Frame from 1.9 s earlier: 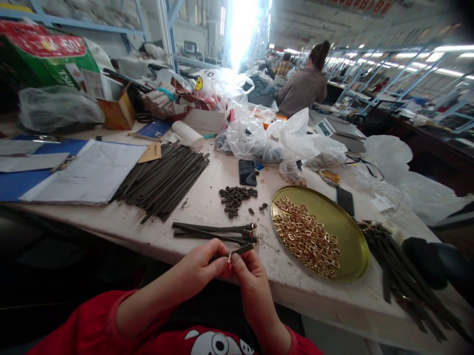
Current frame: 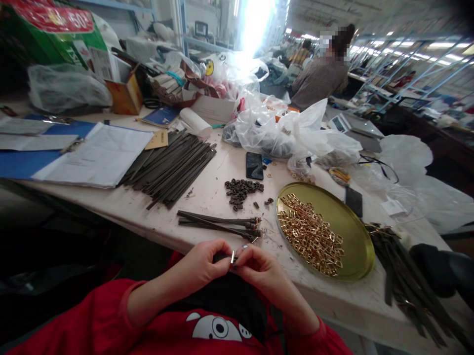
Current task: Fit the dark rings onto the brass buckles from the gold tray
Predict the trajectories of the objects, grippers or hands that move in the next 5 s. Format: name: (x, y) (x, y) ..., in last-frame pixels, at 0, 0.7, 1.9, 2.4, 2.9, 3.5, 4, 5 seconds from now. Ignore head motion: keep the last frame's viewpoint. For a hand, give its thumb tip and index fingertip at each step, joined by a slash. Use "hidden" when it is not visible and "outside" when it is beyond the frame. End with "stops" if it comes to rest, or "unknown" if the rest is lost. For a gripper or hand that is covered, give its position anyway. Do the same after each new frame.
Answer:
dark leather strap: (228, 259) (229, 253) (235, 238) (226, 220) (215, 224) (223, 228) (227, 226) (223, 240)
brass buckle: (233, 257) (236, 250) hidden (229, 224) (219, 227) hidden hidden (233, 236)
small dark ring: hidden hidden hidden (262, 182) (254, 188) (230, 226) (232, 225) (224, 239)
left hand: (233, 260)/(231, 265) (236, 255)/(239, 254) (242, 240)/(245, 244) (232, 219)/(226, 230) (224, 223)/(221, 229) (225, 230)/(224, 238) (228, 224)/(229, 233) (225, 233)/(225, 219)
right hand: (236, 269)/(242, 269) (240, 253)/(242, 252) (240, 232)/(238, 227) (264, 186)/(261, 185) (255, 189)/(252, 189) (234, 216)/(230, 220) (236, 223)/(235, 227) (229, 237)/(221, 226)

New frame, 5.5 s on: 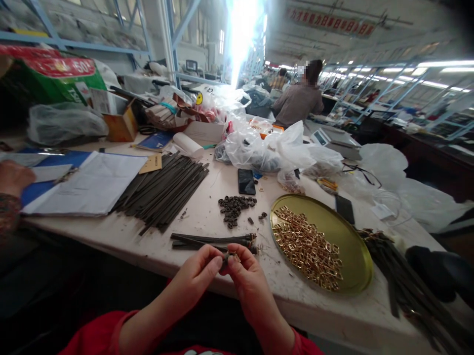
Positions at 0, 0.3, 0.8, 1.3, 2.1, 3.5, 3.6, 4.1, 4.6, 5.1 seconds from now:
dark leather strap: (224, 261) (225, 260) (226, 270) (217, 277) (221, 278) (219, 245) (213, 243) (213, 243) hidden hidden
brass buckle: (233, 257) (232, 258) (230, 268) (225, 276) (231, 279) hidden hidden hidden hidden hidden
dark leather strap: hidden hidden hidden hidden hidden hidden hidden hidden (232, 258) (216, 242)
left hand: (224, 258)/(225, 265) (228, 262)/(227, 261) (225, 273)/(223, 273) (219, 281)/(216, 281) (220, 285)/(229, 280) (213, 217)/(211, 221) (198, 200)/(197, 203) (194, 192)/(190, 189) (214, 265)/(223, 263) (229, 233)/(230, 238)
right hand: (230, 257)/(230, 249) (229, 264)/(232, 248) (228, 274)/(227, 264) (224, 278)/(222, 274) (230, 279)/(227, 278) (239, 246)/(243, 235) (241, 248)/(244, 235) (244, 244)/(246, 236) (259, 240)/(254, 242) (256, 207)/(252, 205)

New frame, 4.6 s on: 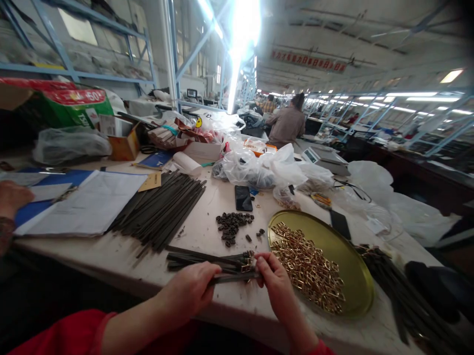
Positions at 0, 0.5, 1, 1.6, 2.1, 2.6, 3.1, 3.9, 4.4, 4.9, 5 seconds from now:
dark leather strap: (231, 278) (215, 261) (213, 263) (212, 301) (222, 293) (228, 289) (240, 269) (234, 263) (220, 277) (218, 272) (218, 272)
small dark ring: hidden (250, 221) (247, 232) (237, 264) (234, 280) (238, 282) (243, 268) hidden hidden hidden hidden
brass buckle: hidden hidden hidden hidden hidden hidden hidden (245, 268) (230, 280) stops
left hand: (213, 286)/(222, 284) (228, 251)/(229, 256) (224, 257)/(230, 259) (222, 291)/(234, 289) (221, 299)/(219, 319) (229, 296)/(224, 314) (239, 272)/(237, 276) (248, 268)/(237, 280) (234, 281)/(230, 292) (234, 275)/(227, 286) (234, 275)/(227, 286)
right hand: (257, 258)/(253, 260) (254, 224)/(250, 222) (245, 231)/(250, 235) (240, 262)/(238, 260) (234, 280)/(233, 277) (238, 280)/(239, 278) (263, 253)/(261, 253) (247, 283)/(241, 279) (233, 276)/(235, 283) (232, 279)/(233, 279) (238, 274)/(234, 278)

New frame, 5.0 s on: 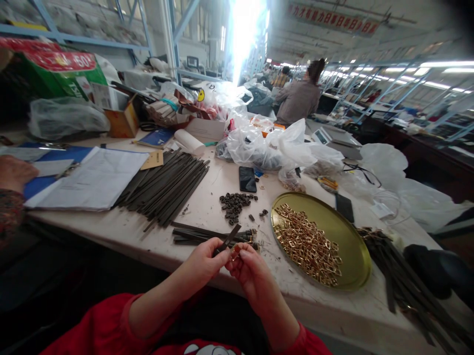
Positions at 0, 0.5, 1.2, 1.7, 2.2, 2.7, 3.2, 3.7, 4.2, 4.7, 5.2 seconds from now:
dark leather strap: (221, 247) (224, 246) (223, 239) (223, 239) (225, 238) (224, 240) (226, 239) (229, 238) (227, 254) (233, 252) (222, 265)
brass buckle: (236, 253) (233, 252) (235, 251) (236, 251) (235, 251) (236, 252) (235, 253) (247, 241) (235, 252) (229, 259) (222, 268)
left hand: (237, 250)/(230, 259) (236, 252)/(231, 262) (237, 249)/(234, 246) (233, 249)/(234, 244) (233, 246)/(234, 244) (234, 248)/(233, 246) (235, 248)/(235, 246) (229, 243)/(225, 258) (229, 257)/(231, 259) (230, 260)/(227, 264) (225, 262)/(221, 270)
right hand: (241, 249)/(237, 252) (236, 253)/(238, 250) (234, 252)/(238, 244) (234, 255)/(236, 244) (233, 253)/(237, 245) (235, 254)/(236, 256) (235, 254)/(239, 250) (251, 241)/(253, 237) (237, 250)/(239, 249) (233, 254)/(233, 256) (229, 269)/(224, 268)

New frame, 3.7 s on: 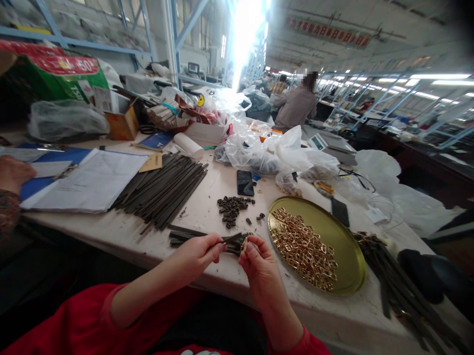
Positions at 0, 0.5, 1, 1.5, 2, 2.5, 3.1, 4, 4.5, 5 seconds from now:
dark leather strap: (226, 242) (224, 257) (230, 255) (219, 268) (218, 262) (226, 251) (221, 247) (218, 243) (223, 242) (219, 230)
brass buckle: (244, 245) (232, 255) (226, 262) (219, 271) (221, 264) (228, 251) (222, 247) (220, 238) (225, 240) (222, 233)
left hand: (226, 247)/(221, 262) (226, 260)/(228, 263) (227, 264)/(224, 268) (222, 266)/(218, 273) (221, 263)/(219, 268) (224, 252)/(225, 259) (220, 250)/(221, 256) (220, 243)/(226, 248) (225, 245)/(232, 232) (223, 228)/(218, 239)
right hand: (248, 245)/(250, 241) (234, 254)/(236, 253) (230, 257)/(230, 260) (225, 273)/(220, 272) (227, 272)/(227, 273) (231, 255)/(234, 251) (231, 252)/(224, 255) (227, 251)/(220, 240) (230, 236)/(228, 230) (252, 212)/(250, 212)

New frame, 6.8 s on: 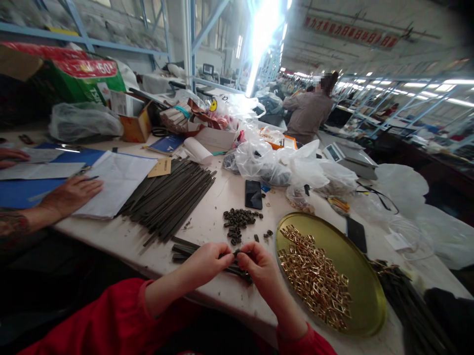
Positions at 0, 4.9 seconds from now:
dark leather strap: (233, 256) (224, 301)
small dark ring: (237, 254) (231, 299)
left hand: (233, 255)/(229, 265) (224, 312)/(221, 309)

